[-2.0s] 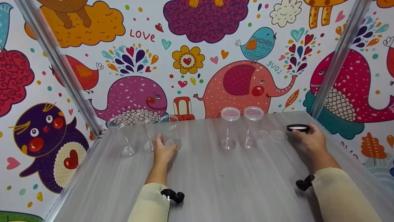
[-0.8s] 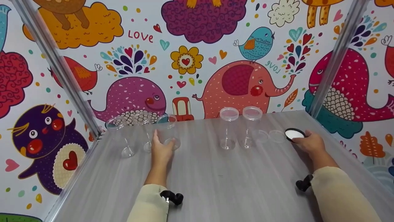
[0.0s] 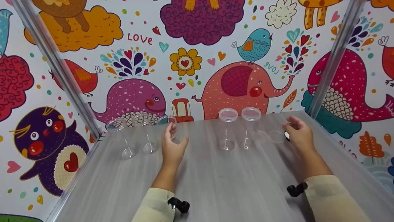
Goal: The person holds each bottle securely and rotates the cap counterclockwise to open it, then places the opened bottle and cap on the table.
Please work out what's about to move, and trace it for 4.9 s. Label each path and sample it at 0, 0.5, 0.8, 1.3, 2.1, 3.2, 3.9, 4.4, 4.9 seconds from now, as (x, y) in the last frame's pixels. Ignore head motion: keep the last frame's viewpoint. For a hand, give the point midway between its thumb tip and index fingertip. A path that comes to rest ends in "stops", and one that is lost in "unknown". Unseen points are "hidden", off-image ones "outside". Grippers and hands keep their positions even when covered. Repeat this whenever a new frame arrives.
clear plastic bottle: (227, 133) (227, 133) (227, 133) (227, 132) (219, 132) (203, 132) (205, 134) stops
clear plastic lid: (228, 114) (228, 114) (228, 114) (228, 114) (223, 115) (217, 119) (221, 122) stops
left hand: (180, 132) (204, 139) (212, 141) (224, 140) (217, 141) (198, 141) (200, 142) (202, 143) (202, 145)
right hand: (286, 121) (274, 115) (269, 112) (258, 110) (251, 110) (223, 119) (221, 125) stops

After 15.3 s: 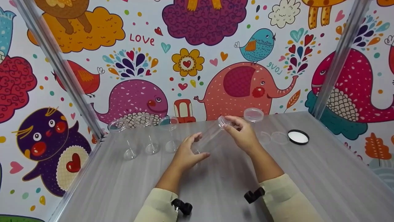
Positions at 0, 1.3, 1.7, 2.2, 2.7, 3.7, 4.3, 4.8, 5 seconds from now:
clear plastic bottle: (209, 136) (209, 136) (207, 136) (203, 135) (200, 133) (194, 133) stops
clear plastic lid: (224, 123) (225, 123) (227, 121) (228, 124) (243, 129) (286, 136) (294, 150) (294, 152) (295, 154)
left hand: (206, 146) (206, 146) (204, 146) (200, 143) (199, 142) (193, 142) (192, 141) stops
right hand: (224, 124) (223, 125) (225, 123) (228, 123) (247, 127) (289, 137) (297, 152) (297, 155) (295, 146)

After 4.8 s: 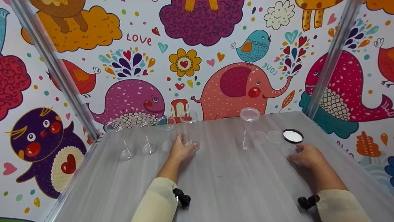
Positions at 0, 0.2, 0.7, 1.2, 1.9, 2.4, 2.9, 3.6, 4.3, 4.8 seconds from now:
clear plastic bottle: (247, 133) (247, 133) (247, 133) (247, 133) (247, 134) (236, 138) (221, 142) (211, 137) stops
clear plastic lid: (249, 113) (249, 113) (249, 113) (249, 113) (249, 113) (242, 117) (231, 117) (222, 118) stops
left hand: (188, 141) (187, 141) (184, 142) (185, 144) (186, 145) (190, 143) (199, 142) (207, 144) stops
right hand: (292, 154) (290, 144) (276, 126) (261, 120) (249, 117) (241, 121) (231, 121) (221, 122) stops

